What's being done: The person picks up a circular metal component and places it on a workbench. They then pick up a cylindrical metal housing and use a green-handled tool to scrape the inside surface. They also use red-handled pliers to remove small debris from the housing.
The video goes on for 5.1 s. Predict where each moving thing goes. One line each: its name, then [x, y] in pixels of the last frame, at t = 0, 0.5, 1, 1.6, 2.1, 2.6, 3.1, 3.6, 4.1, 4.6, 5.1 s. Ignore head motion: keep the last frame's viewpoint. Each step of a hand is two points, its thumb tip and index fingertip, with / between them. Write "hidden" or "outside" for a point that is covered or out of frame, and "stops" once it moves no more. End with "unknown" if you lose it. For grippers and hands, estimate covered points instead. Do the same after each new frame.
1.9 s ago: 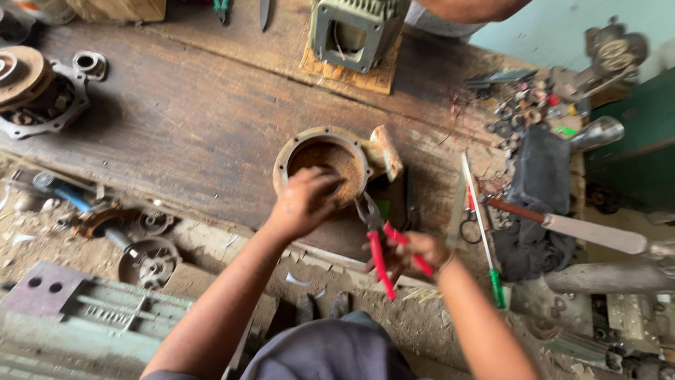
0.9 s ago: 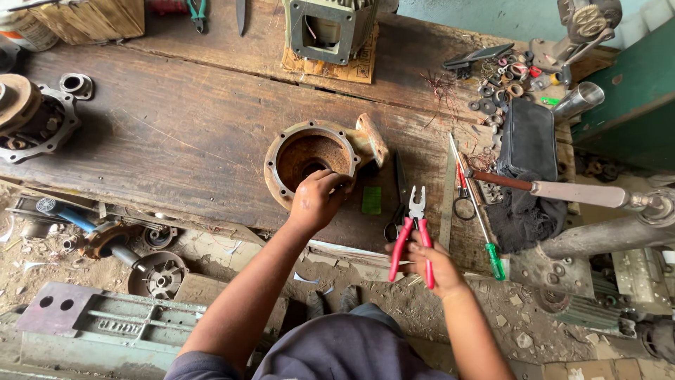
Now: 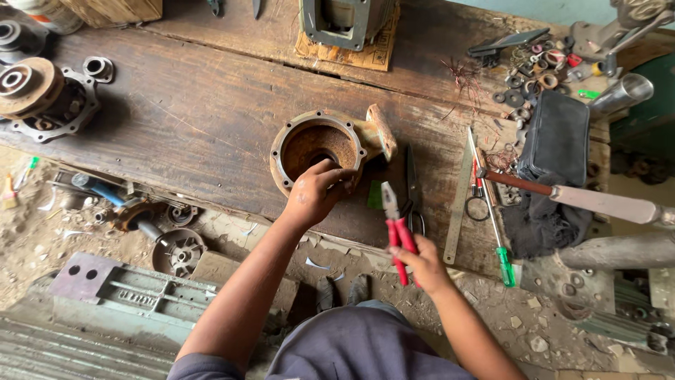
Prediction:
red-handled pliers: [398, 229] [376, 235] [345, 229] [332, 228] [375, 203] [331, 226] [377, 203] [341, 227] [345, 229] [380, 199] [348, 230]
left hand: [349, 187]/[352, 173] [344, 184]/[345, 174] [324, 184]/[323, 174] [329, 209]/[323, 204] [363, 217]/[354, 201] [314, 194]/[314, 183] [343, 185]/[343, 168] [334, 189]/[336, 175] [340, 188]/[343, 178] [342, 187]/[339, 178] [342, 190]/[339, 184]
right hand: [396, 250]/[392, 246] [387, 262]/[382, 256] [357, 257]/[361, 258] [331, 232]/[316, 240] [385, 201]/[389, 212] [326, 235]/[311, 242] [383, 200]/[383, 216] [343, 231]/[330, 243] [349, 238]/[335, 245] [393, 203]/[391, 219] [351, 234]/[338, 245]

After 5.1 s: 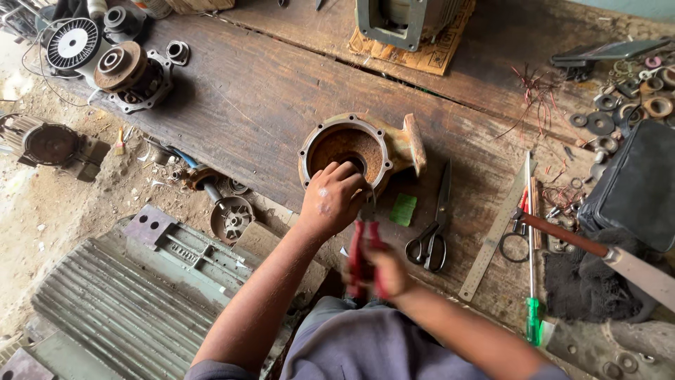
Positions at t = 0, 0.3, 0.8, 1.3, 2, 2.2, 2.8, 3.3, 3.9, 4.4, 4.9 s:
red-handled pliers: [366, 237] [406, 216] [384, 240] [351, 250] [375, 244] [349, 249] [348, 238] [358, 233] [399, 235] [345, 234] [408, 230]
small metal bolt: hidden hidden hidden hidden hidden hidden [365, 205] [379, 200] [374, 200] [369, 200] hidden
left hand: [365, 197]/[362, 191] [367, 194]/[360, 185] [365, 197]/[362, 188] [368, 196]/[362, 189] [368, 196]/[363, 190] [368, 197]/[361, 185] [346, 223]/[345, 215] [349, 226]/[357, 207] [373, 246]/[377, 221] [358, 200]/[362, 181] [372, 207]/[376, 197]
right hand: [368, 242]/[353, 250] [413, 217]/[412, 231] [388, 241]/[376, 247] [348, 245]/[334, 248] [375, 252]/[360, 247] [343, 254]/[326, 257] [342, 247]/[331, 240] [346, 244]/[335, 228] [402, 241]/[387, 256] [334, 241]/[327, 241] [411, 232]/[406, 255]

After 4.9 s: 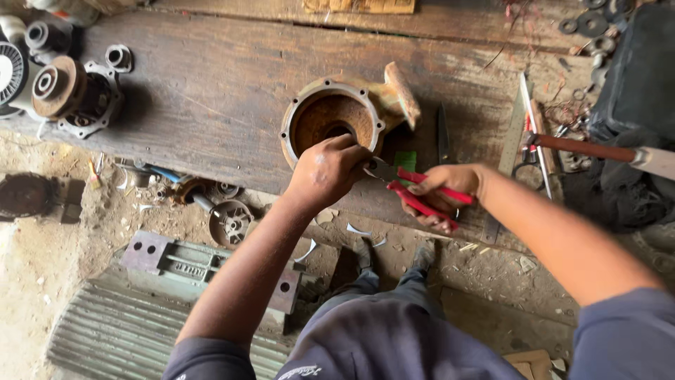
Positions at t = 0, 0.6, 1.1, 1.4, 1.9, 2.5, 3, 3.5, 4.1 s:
red-handled pliers: [409, 186] [358, 211] [377, 211] [351, 206] [396, 205] [413, 197] [346, 214] [413, 176] [355, 205]
left hand: [367, 170]/[369, 159] [361, 163]/[362, 158] [357, 163]/[356, 154] [359, 160]/[356, 153] [364, 161]/[375, 141] [369, 166]/[375, 149] [376, 154]/[363, 154] [369, 156]/[364, 151] [362, 166]/[377, 142]
right hand: [413, 187]/[413, 212] [349, 219]/[342, 228] [375, 218]/[358, 217] [334, 220]/[327, 224] [396, 208]/[380, 216] [407, 196]/[408, 217] [337, 215]/[323, 210] [418, 174]/[425, 208] [343, 214]/[333, 223]

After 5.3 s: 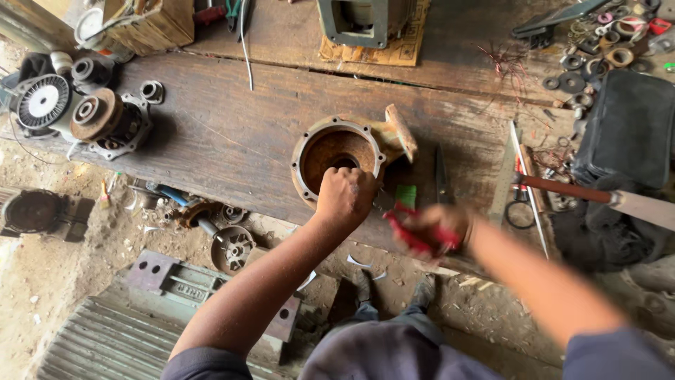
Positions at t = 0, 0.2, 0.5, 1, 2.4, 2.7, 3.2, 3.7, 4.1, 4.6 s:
red-handled pliers: [406, 223] [410, 211] [352, 234] [382, 231] [380, 231] [351, 228] [407, 213] [352, 229] [410, 204] [458, 239]
left hand: [370, 188]/[363, 189] [362, 188]/[361, 182] [354, 191]/[366, 176] [363, 192]/[365, 185] [361, 182]/[361, 174] [364, 184]/[370, 176] [372, 185]/[362, 186] [367, 184]/[372, 174] [357, 179]/[353, 186] [363, 194]/[356, 182]
right hand: [404, 221]/[395, 233] [412, 208]/[411, 236] [346, 247]/[331, 237] [378, 242]/[372, 254] [380, 245]/[364, 244] [333, 238]/[327, 242] [408, 213]/[400, 237] [337, 235]/[329, 244] [412, 203]/[393, 211] [455, 262]/[436, 234]

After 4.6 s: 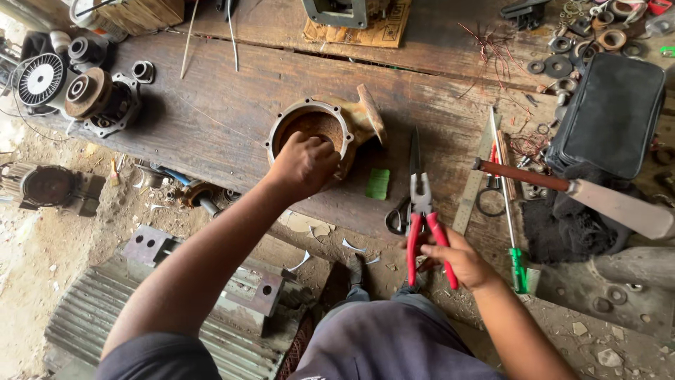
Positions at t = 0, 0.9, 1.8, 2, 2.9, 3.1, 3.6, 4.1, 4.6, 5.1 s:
red-handled pliers: [425, 224] [431, 179] [422, 185] stops
rusty round pump housing: [311, 140] [309, 136] [328, 136] [330, 137] [317, 137] [310, 135] stops
left hand: [338, 175]/[331, 163] [339, 166]/[332, 156] [364, 160]/[359, 164] [370, 160]/[365, 161] [354, 164]/[353, 155] [347, 153]/[346, 144] [194, 155]/[191, 155] [142, 91]/[135, 100] [156, 98]/[150, 102] [143, 128]/[138, 132]
right hand: [426, 247]/[411, 219] [430, 199]/[445, 164] [360, 172]/[367, 157] [362, 173]/[371, 162] [364, 168]/[365, 142] [356, 155]/[357, 128] [373, 149]/[372, 140] [401, 135]/[405, 129] [444, 142]/[453, 134] [462, 156]/[470, 151]

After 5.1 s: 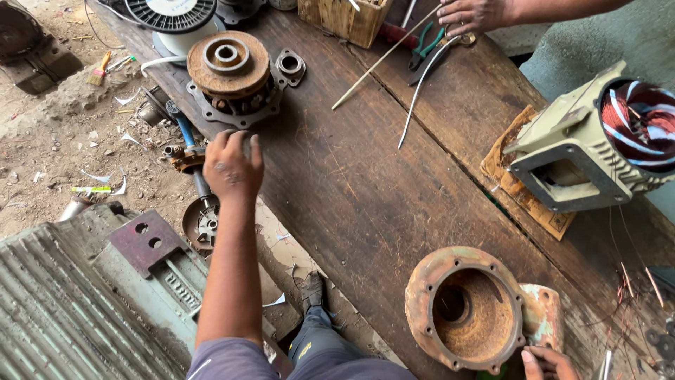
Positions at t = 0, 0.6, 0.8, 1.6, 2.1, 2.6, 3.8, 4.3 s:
small green sandpaper piece: outside outside outside [474, 369] hidden hidden [500, 374] [496, 368]
left hand: [254, 136]/[244, 135] [396, 294]/[396, 256] [426, 309]/[423, 266] [424, 314]/[423, 272] [427, 314]/[425, 271] [430, 318]/[428, 270] [431, 358]/[414, 267] [431, 358]/[414, 268]
right hand: [525, 348]/[532, 346] outside outside/[491, 358] outside/[464, 366] [498, 378]/[497, 362] outside [479, 379]/[486, 366] [472, 376]/[477, 361]

